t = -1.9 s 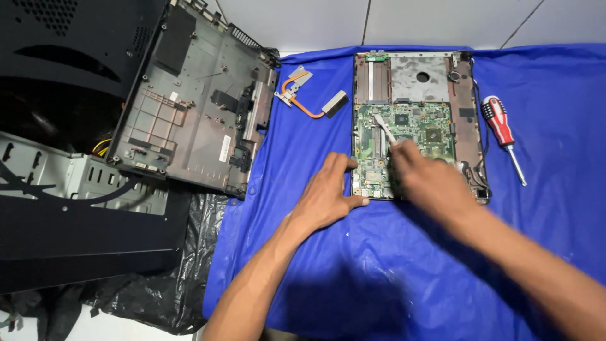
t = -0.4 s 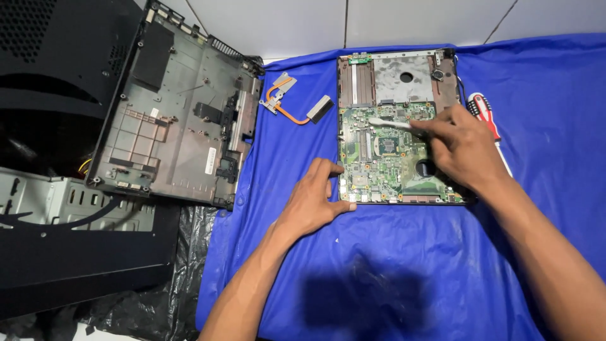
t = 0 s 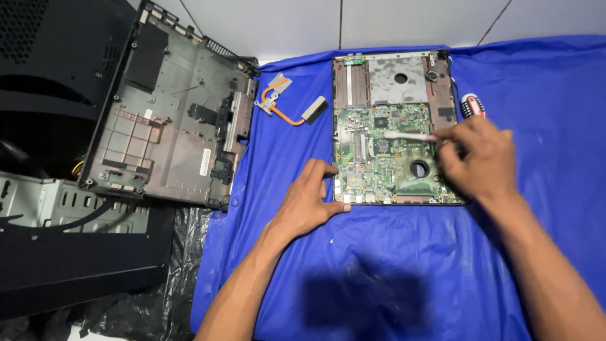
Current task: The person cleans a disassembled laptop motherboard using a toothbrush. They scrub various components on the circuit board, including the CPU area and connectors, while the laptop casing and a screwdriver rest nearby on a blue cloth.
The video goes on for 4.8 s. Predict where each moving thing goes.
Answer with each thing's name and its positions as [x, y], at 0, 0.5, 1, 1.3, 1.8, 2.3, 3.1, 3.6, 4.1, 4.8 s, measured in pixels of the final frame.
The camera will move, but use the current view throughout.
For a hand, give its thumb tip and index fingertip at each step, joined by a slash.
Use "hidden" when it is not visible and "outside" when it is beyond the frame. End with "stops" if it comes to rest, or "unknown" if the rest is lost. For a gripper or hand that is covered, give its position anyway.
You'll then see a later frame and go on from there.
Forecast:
white and pink toothbrush: [422, 137] [420, 155] [415, 168] [414, 167] [419, 180] [415, 181] [476, 167] [481, 171] [486, 174] [474, 157]
right hand: [447, 142]/[436, 136] [433, 142]/[456, 154] [433, 149]/[446, 162] [435, 147]/[448, 161] [436, 156]/[446, 167] [432, 157]/[447, 167] [496, 139]/[507, 150] [494, 145]/[508, 154] [501, 148]/[513, 157] [493, 129]/[506, 139]

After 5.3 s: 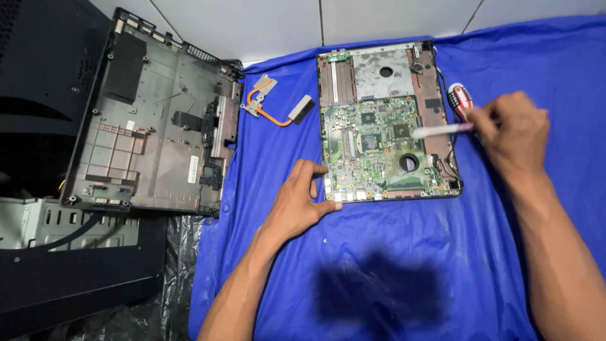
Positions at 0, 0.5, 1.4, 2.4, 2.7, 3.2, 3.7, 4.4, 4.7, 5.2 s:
white and pink toothbrush: [452, 129] [456, 120] [452, 102] [399, 105] [408, 93] [365, 98] [358, 106] [378, 140] [376, 159] [369, 175]
right hand: [465, 110]/[488, 120] [474, 104]/[493, 116] [467, 105]/[475, 101] [420, 110]/[425, 105] [425, 94]/[433, 87] [388, 104]/[388, 99] [382, 112]/[381, 107] [405, 139]/[400, 134] [407, 162]/[406, 156] [397, 181]/[394, 174]

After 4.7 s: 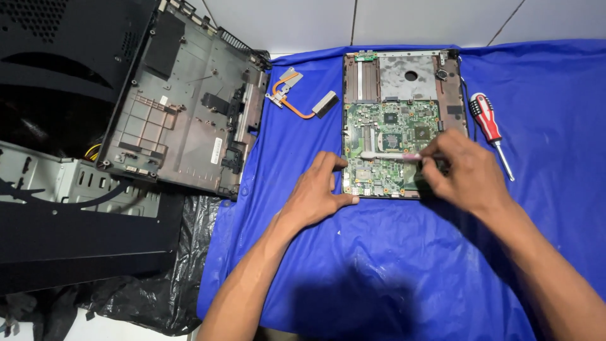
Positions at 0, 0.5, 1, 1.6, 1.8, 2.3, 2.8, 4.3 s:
white and pink toothbrush: [400, 156] [392, 171] [388, 171] [399, 174] [384, 187] [379, 181] [376, 178] [421, 171]
left hand: [358, 200]/[344, 169] [358, 201]/[345, 170] [357, 201]/[344, 169] [357, 200]/[345, 168] [350, 204]/[347, 164] [347, 204]/[347, 166] [349, 203]/[347, 164] [352, 204]/[353, 153]
right hand: [431, 162]/[430, 155] [419, 179]/[417, 172] [413, 168]/[414, 166] [425, 171]/[427, 169] [403, 186]/[413, 186] [395, 187]/[402, 180] [393, 181]/[403, 174] [449, 167]/[445, 166]

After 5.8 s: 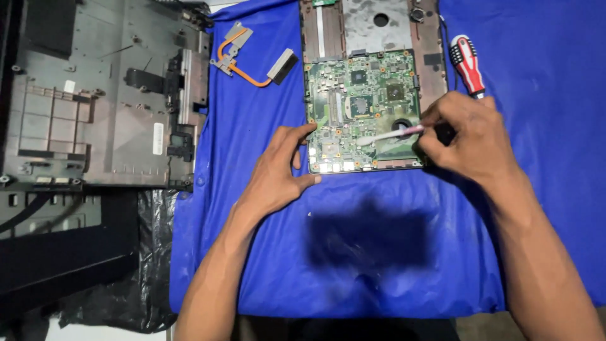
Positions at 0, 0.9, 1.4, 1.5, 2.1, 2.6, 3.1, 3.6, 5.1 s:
white and pink toothbrush: [401, 133] [393, 130] [414, 127] [392, 137] [388, 138] [396, 136] [373, 146] [358, 154] [374, 125]
left hand: [319, 181]/[315, 125] [318, 179]/[318, 129] [320, 181]/[319, 131] [319, 182]/[318, 131] [320, 182]/[319, 131] [318, 179]/[319, 130] [320, 180]/[319, 130] [320, 180]/[318, 131] [321, 180]/[309, 113]
right hand: [429, 133]/[431, 129] [424, 126]/[416, 125] [446, 120]/[436, 119] [420, 132]/[415, 131] [415, 132]/[416, 134] [423, 127]/[425, 130] [396, 140]/[402, 143] [372, 150]/[386, 158] [401, 132]/[403, 129]

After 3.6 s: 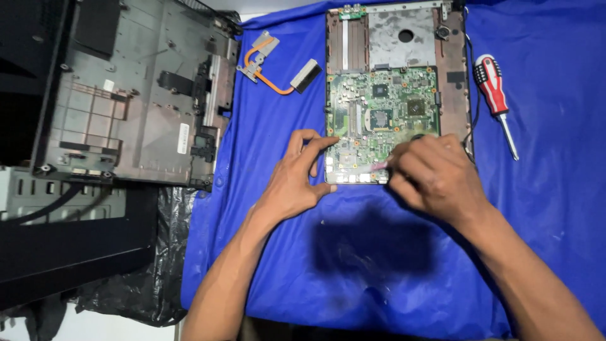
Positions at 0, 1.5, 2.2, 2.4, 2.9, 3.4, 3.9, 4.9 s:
white and pink toothbrush: [373, 168] [391, 139] [392, 111] [370, 111] [347, 120] [341, 101] [329, 106] [356, 120]
left hand: [333, 190]/[335, 142] [335, 190]/[327, 124] [333, 193]/[325, 126] [332, 194]/[326, 127] [329, 193]/[323, 128] [327, 193]/[322, 126] stops
right hand: [388, 164]/[401, 174] [418, 148]/[420, 145] [419, 130]/[416, 130] [385, 150]/[379, 139] [356, 166]/[352, 150] [342, 144]/[342, 133] [336, 143]/[336, 135] [362, 154]/[358, 148]

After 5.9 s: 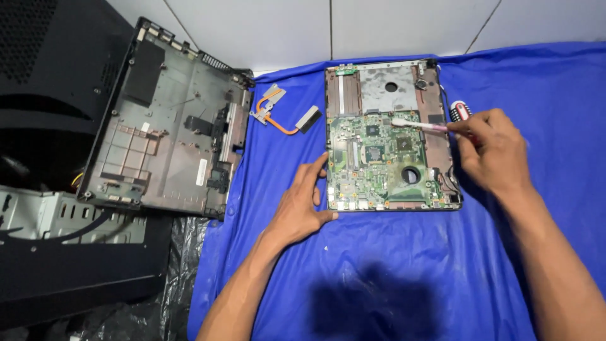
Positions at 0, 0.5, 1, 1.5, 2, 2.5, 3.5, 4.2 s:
white and pink toothbrush: [427, 126] [426, 137] [418, 143] [403, 146] [388, 141] [440, 139] [436, 153] [451, 153]
right hand: [462, 138]/[452, 127] [460, 147]/[451, 140] [447, 150]/[439, 142] [432, 152]/[424, 146] [408, 159]/[402, 150] [455, 153]/[450, 139] [448, 155]/[464, 160] [462, 158]/[483, 164]

